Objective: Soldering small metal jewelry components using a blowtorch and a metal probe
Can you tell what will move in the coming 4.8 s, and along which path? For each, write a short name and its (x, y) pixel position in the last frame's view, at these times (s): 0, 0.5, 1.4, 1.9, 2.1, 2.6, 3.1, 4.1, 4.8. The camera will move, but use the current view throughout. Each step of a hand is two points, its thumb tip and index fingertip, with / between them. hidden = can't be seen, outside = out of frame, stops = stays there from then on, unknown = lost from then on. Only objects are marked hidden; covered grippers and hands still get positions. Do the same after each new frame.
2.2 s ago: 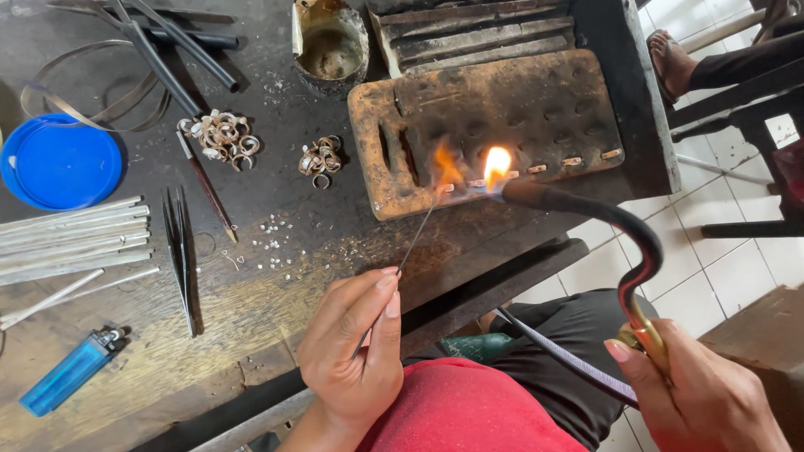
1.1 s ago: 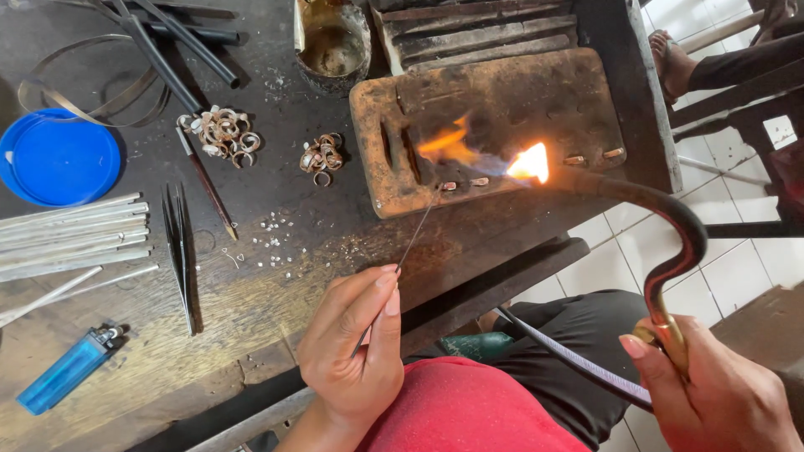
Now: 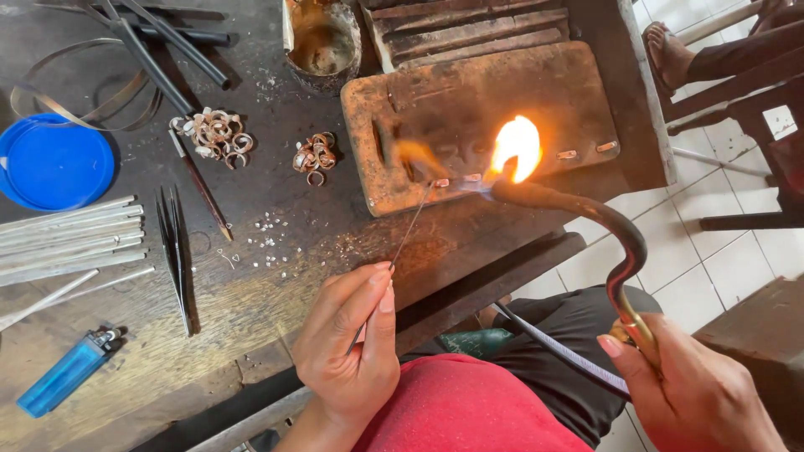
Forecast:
blowtorch with curved neck and brass handle: (634, 252) (630, 252) (636, 253) (652, 246) (646, 247) (635, 250) (635, 250) (646, 245) (648, 246)
right hand: (619, 348)/(627, 342) (613, 347)/(641, 363) (615, 347)/(627, 349) (620, 343)/(628, 339) (617, 346)/(633, 350) (611, 347)/(624, 349) (611, 346)/(620, 349) (611, 343)/(615, 337) (611, 344)/(616, 340)

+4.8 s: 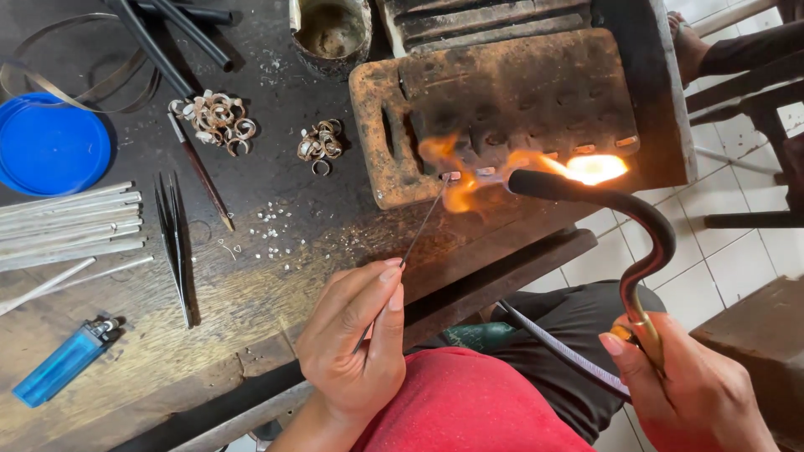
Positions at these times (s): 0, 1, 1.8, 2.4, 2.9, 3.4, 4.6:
blowtorch with curved neck and brass handle: (663, 246) (676, 244) (675, 246) (677, 242) (765, 284) (701, 253) (641, 243)
thin metal probe: (420, 230) (419, 230) (419, 230) (417, 231) (395, 224) (391, 229) (429, 240)
left hand: (396, 286)/(399, 275) (396, 289)/(399, 274) (395, 290)/(397, 274) (395, 289)/(397, 276) (372, 283)/(370, 269) (368, 288)/(369, 269) (407, 296)/(412, 286)
right hand: (621, 346)/(626, 341) (624, 344)/(630, 338) (622, 345)/(629, 341) (622, 344)/(634, 344) (655, 315)/(644, 328) (607, 342)/(617, 350) (592, 339)/(598, 336)

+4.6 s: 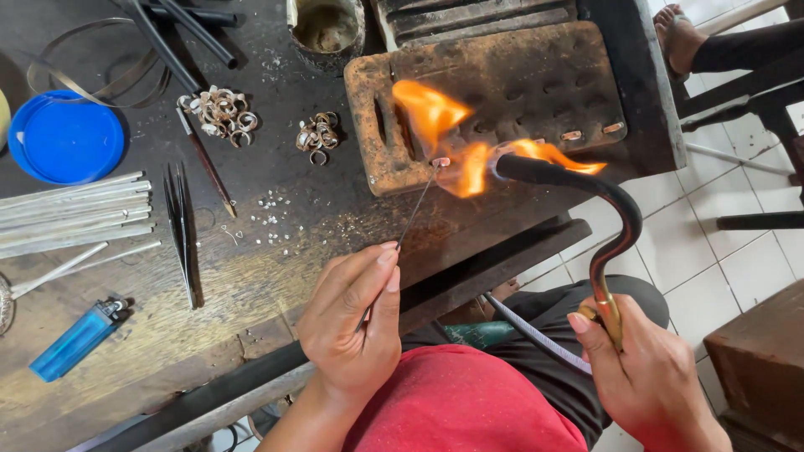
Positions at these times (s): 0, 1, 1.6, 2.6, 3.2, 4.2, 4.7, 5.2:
blowtorch with curved neck and brass handle: (631, 227) (668, 218) (754, 210) (688, 201) (662, 203) (684, 185) (692, 194) (669, 209)
thin metal probe: (413, 216) (412, 213) (395, 207) (429, 216) (437, 210) (191, 170) (331, 190) (443, 205)
small metal ring: (441, 162) (441, 162) (441, 162) (441, 162) (442, 159) (236, 130) hidden hidden
left hand: (394, 270)/(397, 258) (393, 270)/(393, 255) (376, 268)/(375, 253) (412, 274)/(415, 262) (425, 267)/(429, 255) (178, 196)/(181, 176) (272, 277)/(269, 260) (414, 268)/(417, 252)
right hand: (584, 323)/(591, 321) (595, 318)/(600, 317) (606, 304)/(606, 304) (604, 304)/(607, 301) (598, 301)/(603, 305) (603, 292)/(601, 301) (621, 305)/(623, 300) (627, 314)/(643, 325)

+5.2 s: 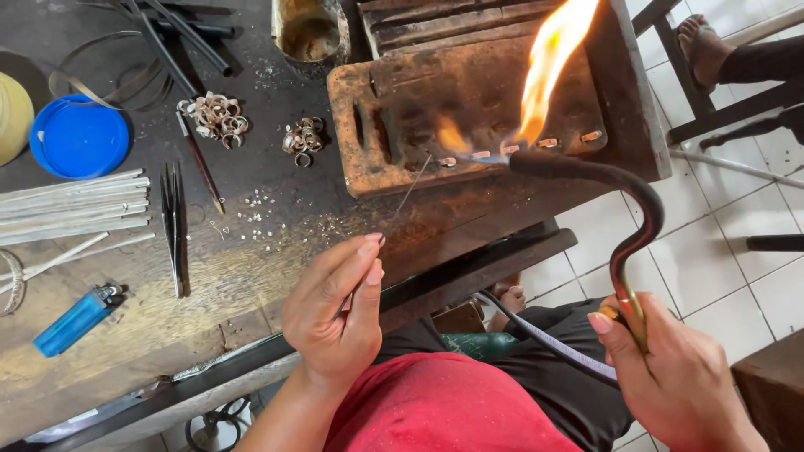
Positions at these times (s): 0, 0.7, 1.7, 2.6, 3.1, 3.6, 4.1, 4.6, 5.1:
blowtorch with curved neck and brass handle: (652, 218) (670, 231) (667, 235) (646, 244) (650, 248) (661, 244) (646, 245) (649, 245) (658, 246)
thin metal probe: (402, 205) (399, 188) (405, 195) (412, 200) (414, 200) (414, 204) (414, 203) stops
left hand: (373, 264)/(375, 249) (365, 248)/(370, 232) (377, 255)/(381, 239) (385, 261)/(387, 246) (388, 259)/(389, 244) (391, 260)/(393, 249) (389, 260)/(391, 246) stops
right hand: (606, 325)/(623, 337) (616, 331)/(624, 322) (603, 331)/(607, 323) (597, 334)/(607, 334) stops

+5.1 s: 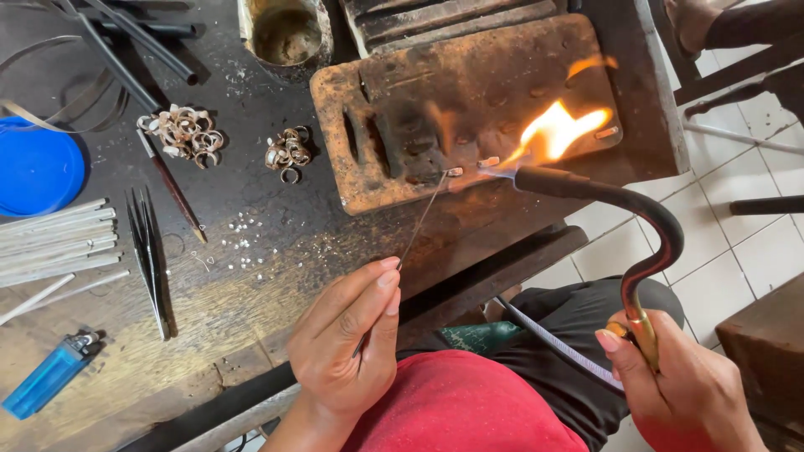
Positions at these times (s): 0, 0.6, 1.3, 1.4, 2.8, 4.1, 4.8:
right hand: (613, 341)/(619, 335) (613, 341)/(619, 338) (618, 343)/(629, 333) (621, 345)/(629, 333) (628, 345)/(654, 360) (624, 344)/(635, 341) (612, 343)/(620, 340)

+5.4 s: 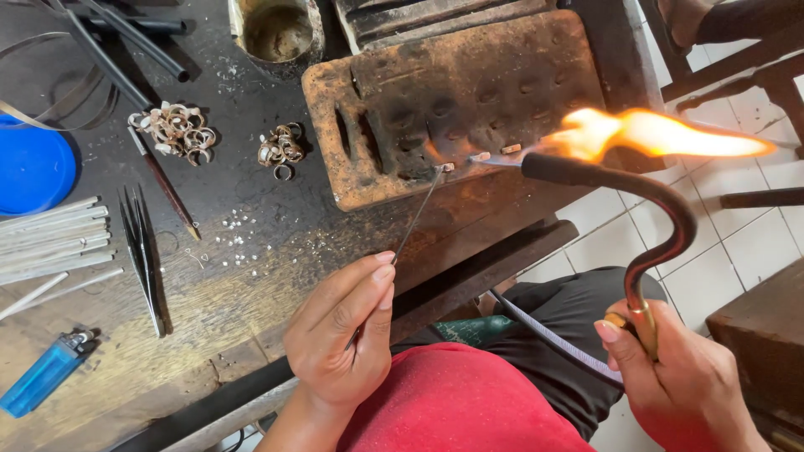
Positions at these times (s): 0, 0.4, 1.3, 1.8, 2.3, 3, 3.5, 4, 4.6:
blowtorch with curved neck and brass handle: (683, 231) (663, 232) (689, 229) (667, 230) (651, 232) (663, 229) (652, 232) (657, 231) (670, 231)
right hand: (612, 332)/(617, 328) (600, 329)/(605, 328) (609, 331)/(615, 324) (600, 328)/(606, 328) (596, 329)/(600, 330) (599, 327)/(604, 327) (597, 330)/(604, 330) (599, 330)/(604, 333) (613, 334)/(619, 331)

